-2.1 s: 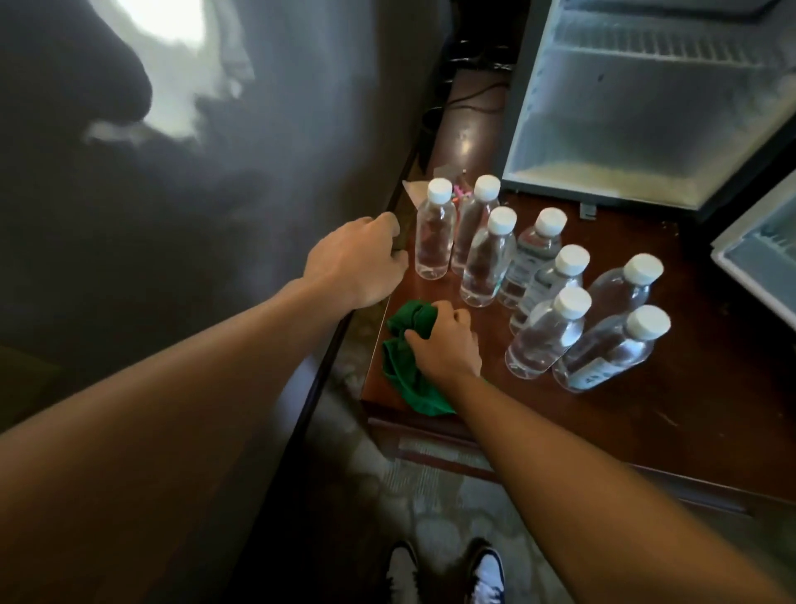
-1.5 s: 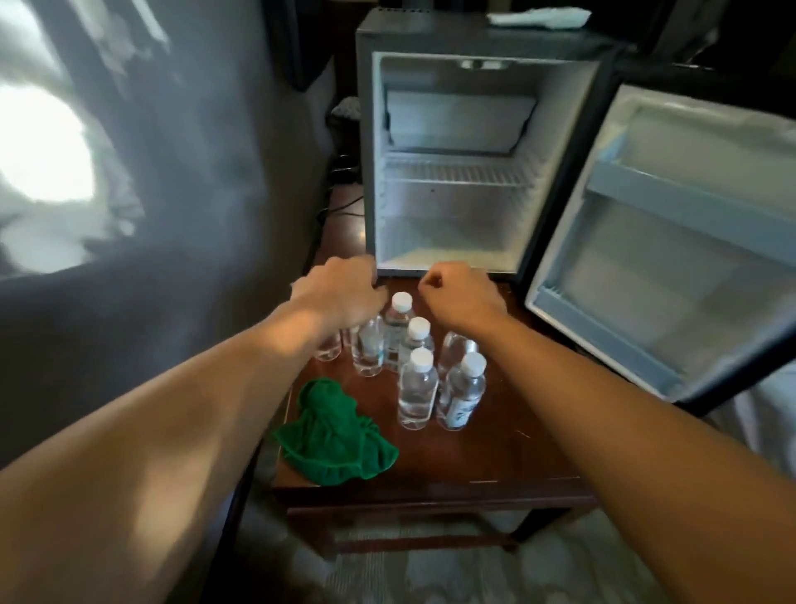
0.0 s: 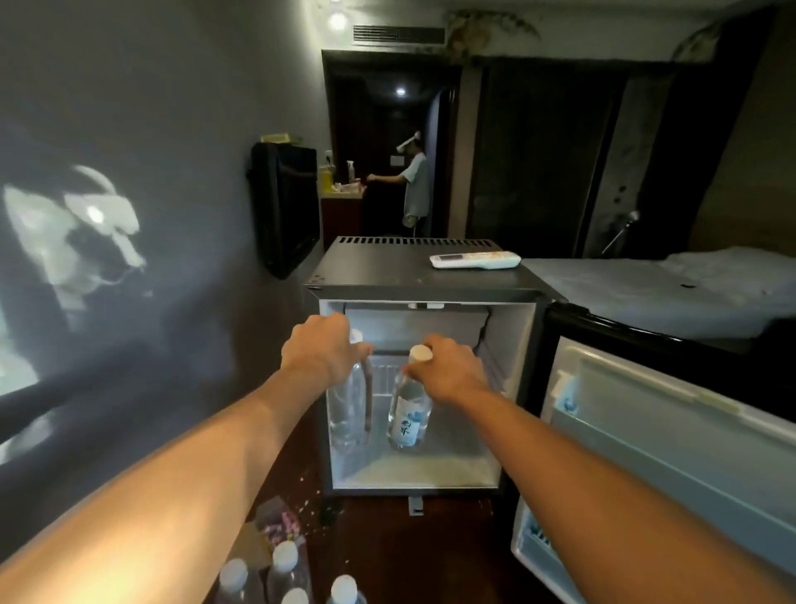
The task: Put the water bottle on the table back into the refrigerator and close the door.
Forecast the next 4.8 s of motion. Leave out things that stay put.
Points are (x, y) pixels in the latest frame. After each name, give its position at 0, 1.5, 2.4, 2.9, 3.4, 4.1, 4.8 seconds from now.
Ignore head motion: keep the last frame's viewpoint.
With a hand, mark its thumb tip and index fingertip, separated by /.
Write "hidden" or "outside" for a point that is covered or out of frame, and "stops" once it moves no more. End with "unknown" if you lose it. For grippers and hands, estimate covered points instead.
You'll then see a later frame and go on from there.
water bottle with blue-patterned label: (409, 401) (388, 344) (393, 336) (393, 336) (393, 336) hidden hidden
clear water bottle: (348, 399) (365, 349) (362, 327) (362, 327) (362, 327) hidden hidden
water bottle with red-and-white label: outside outside outside outside (363, 411) (361, 354) (355, 346)
clear water bottle: outside outside outside outside (421, 436) (392, 354) (386, 347)
left hand: (374, 342)/(343, 338) (371, 310)/(363, 314) (370, 565)/(346, 555) outside (379, 369)/(356, 365) (366, 316)/(351, 325) (358, 354)/(349, 349)
right hand: (402, 365)/(417, 360) (386, 319)/(396, 329) (389, 579)/(413, 579) outside/(421, 599) (413, 400)/(432, 390) (388, 316)/(399, 323) (384, 328)/(404, 327)

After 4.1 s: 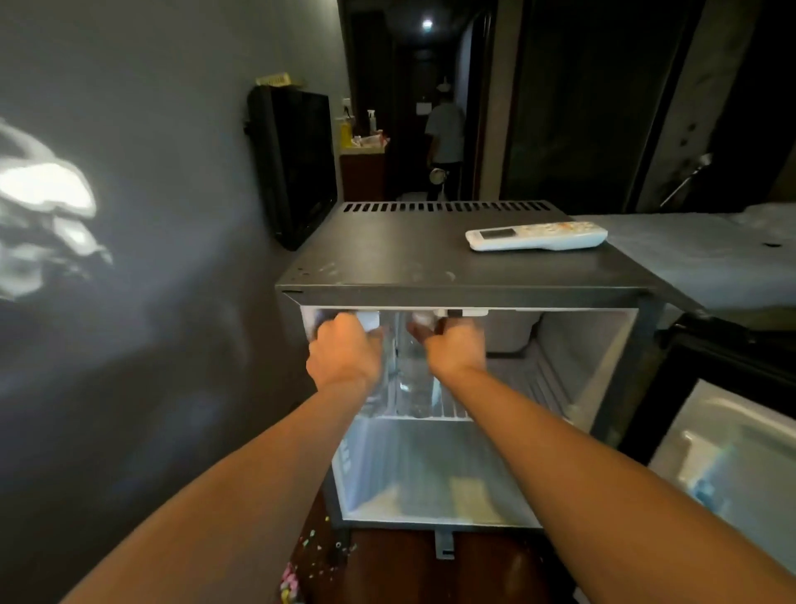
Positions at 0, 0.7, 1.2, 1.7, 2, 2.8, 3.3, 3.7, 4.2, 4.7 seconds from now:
water bottle with red-and-white label: (373, 371) (364, 363) (367, 356) stops
clear water bottle: (417, 370) (407, 362) (410, 350) stops
clear water bottle: outside outside outside outside outside (464, 377) (475, 371) (478, 362) (468, 333) (468, 333)
clear water bottle: outside outside outside outside outside (513, 375) (503, 368) (505, 362) (512, 332) (512, 332)
left hand: (378, 323)/(357, 334) (364, 389)/(353, 377) outside outside outside/(328, 591) (475, 341)/(455, 345) (468, 315)/(462, 330) (485, 317)/(477, 323) (354, 442)/(352, 454) outside
right hand: (410, 321)/(426, 328) (403, 343)/(433, 337) outside outside outside (516, 337)/(529, 338) (514, 300)/(512, 300) (505, 309)/(513, 301) (446, 402)/(459, 392) outside

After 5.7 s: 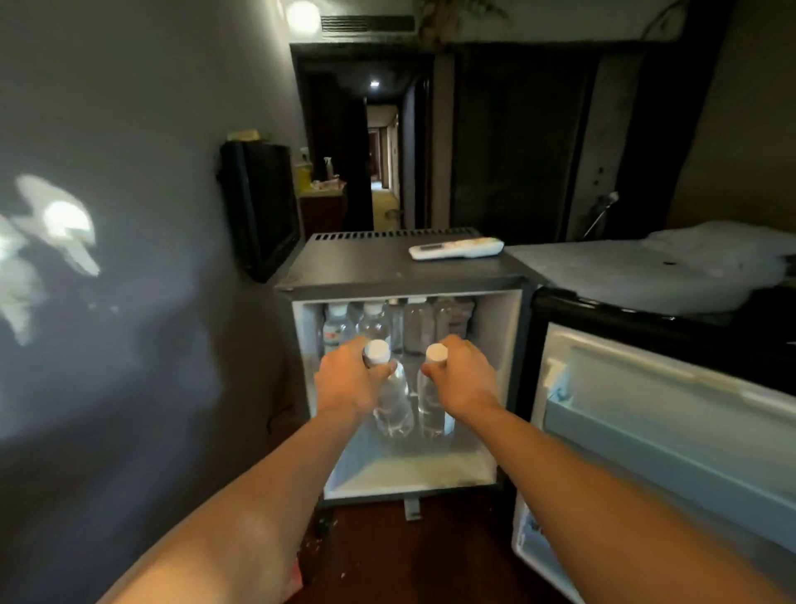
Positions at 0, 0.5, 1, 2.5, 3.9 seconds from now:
mini fridge door: (665, 436) (665, 436) (665, 436) (623, 478) (426, 414)
clear water bottle: (389, 392) (428, 346) (433, 343) (508, 326) hidden
clear water bottle: (435, 394) (461, 338) (460, 343) hidden hidden
left hand: (396, 361)/(381, 359) (432, 320)/(422, 327) (435, 312)/(414, 314) (664, 316)/(642, 301) (273, 291)/(255, 304)
right hand: (425, 362)/(439, 357) (454, 316)/(460, 315) (447, 309)/(458, 310) (745, 357)/(762, 375) (327, 332)/(377, 307)

